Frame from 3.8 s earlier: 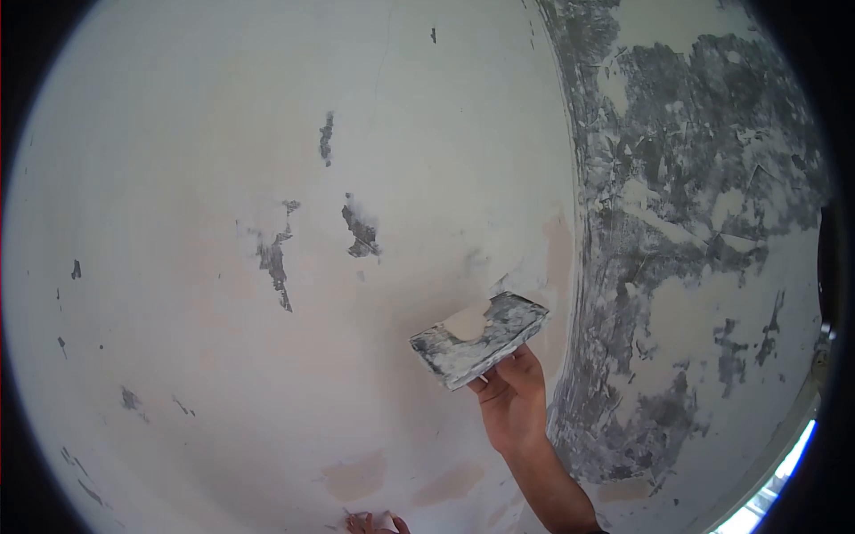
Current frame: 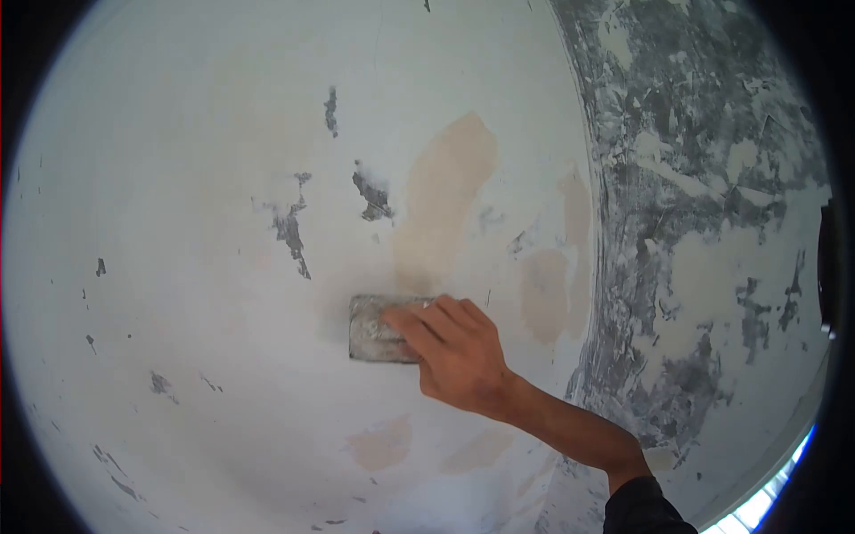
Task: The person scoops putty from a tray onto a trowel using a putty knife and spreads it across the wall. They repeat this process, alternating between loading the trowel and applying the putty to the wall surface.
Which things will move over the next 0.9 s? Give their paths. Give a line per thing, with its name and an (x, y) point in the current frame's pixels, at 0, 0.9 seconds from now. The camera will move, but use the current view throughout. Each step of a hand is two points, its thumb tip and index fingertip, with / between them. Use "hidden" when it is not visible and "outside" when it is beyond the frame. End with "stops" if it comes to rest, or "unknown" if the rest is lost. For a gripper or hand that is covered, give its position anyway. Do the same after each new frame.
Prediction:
rectangular plastering trowel: (398, 328) (376, 256)
right hand: (416, 364)/(396, 346) (394, 277)/(382, 248)

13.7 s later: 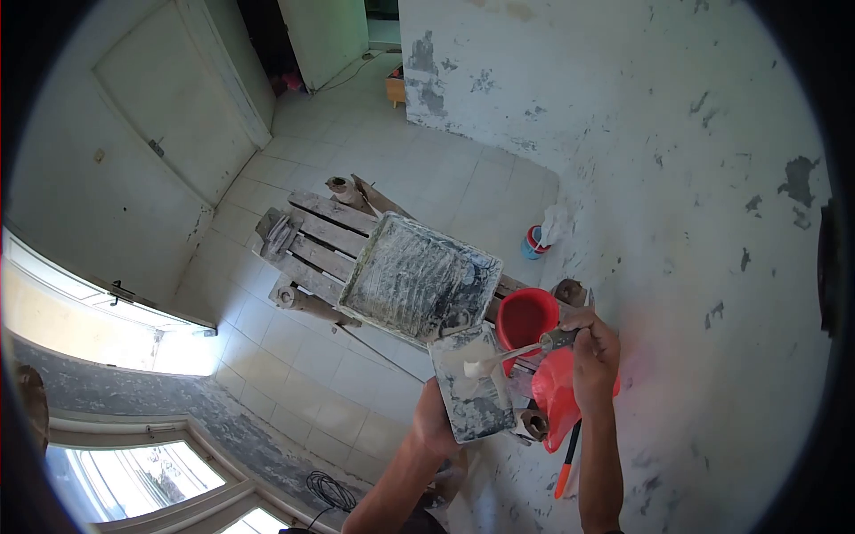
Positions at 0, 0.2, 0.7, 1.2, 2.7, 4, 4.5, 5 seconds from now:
rectangular plastering trowel: (472, 383) (511, 428) outside outside outside hidden hidden hidden
putty knife: (518, 352) (602, 441) hidden hidden (423, 431) hidden hidden hidden
left hand: (458, 366)/(486, 357) (490, 403)/(533, 395) outside/(567, 530) outside outside unknown
right hand: (582, 327)/(564, 332) (633, 405)/(613, 394) (662, 525)/(657, 498) outside (460, 498)/(459, 471) unknown

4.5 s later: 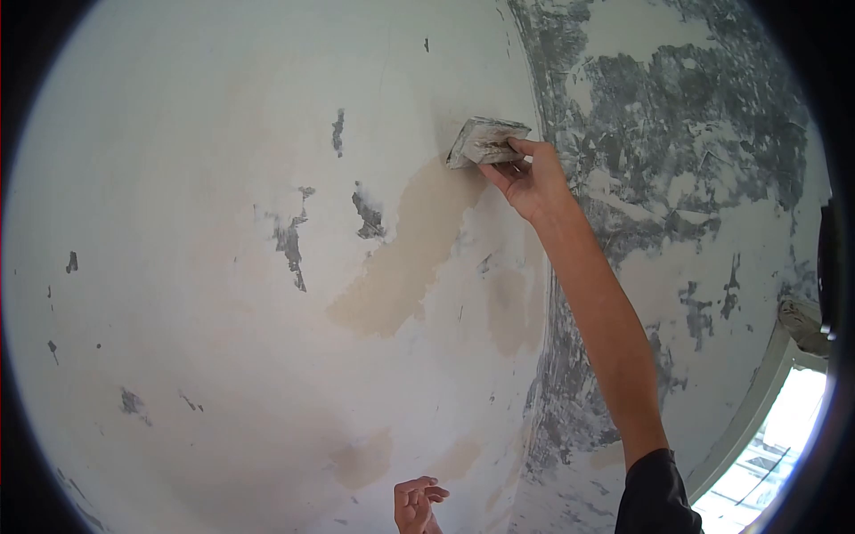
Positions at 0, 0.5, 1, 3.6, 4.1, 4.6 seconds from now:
rectangular plastering trowel: (488, 143) (437, 18) (540, 72) hidden hidden (510, 120)
left hand: (423, 496)/(429, 480) (433, 492)/(438, 479) (441, 500)/(445, 488) unknown
right hand: (514, 137)/(503, 138) (463, 11)/(456, 16) (564, 78)/(547, 74) unknown

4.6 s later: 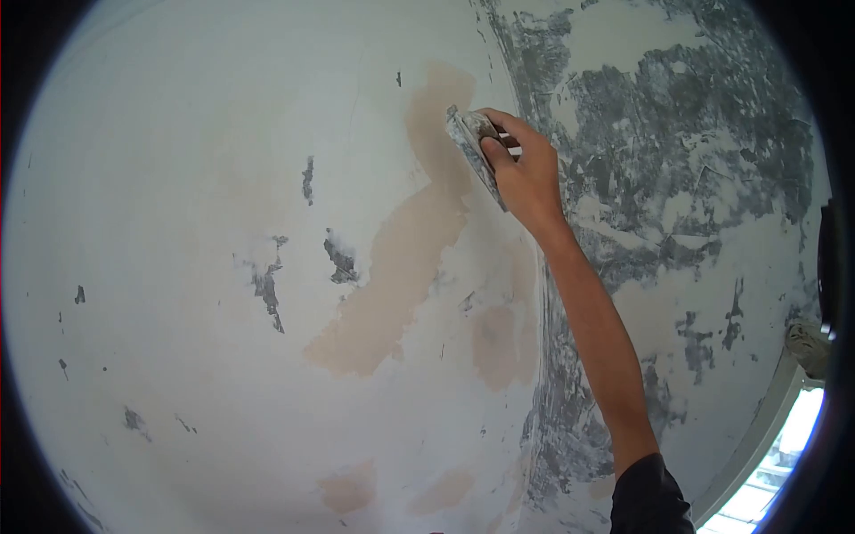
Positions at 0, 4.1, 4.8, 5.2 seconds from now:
rectangular plastering trowel: (481, 154) (453, 116) (438, 201) (417, 263)
right hand: (483, 137)/(477, 111) (462, 115)/(455, 94) (452, 207)/(439, 176) (439, 269)/(417, 248)

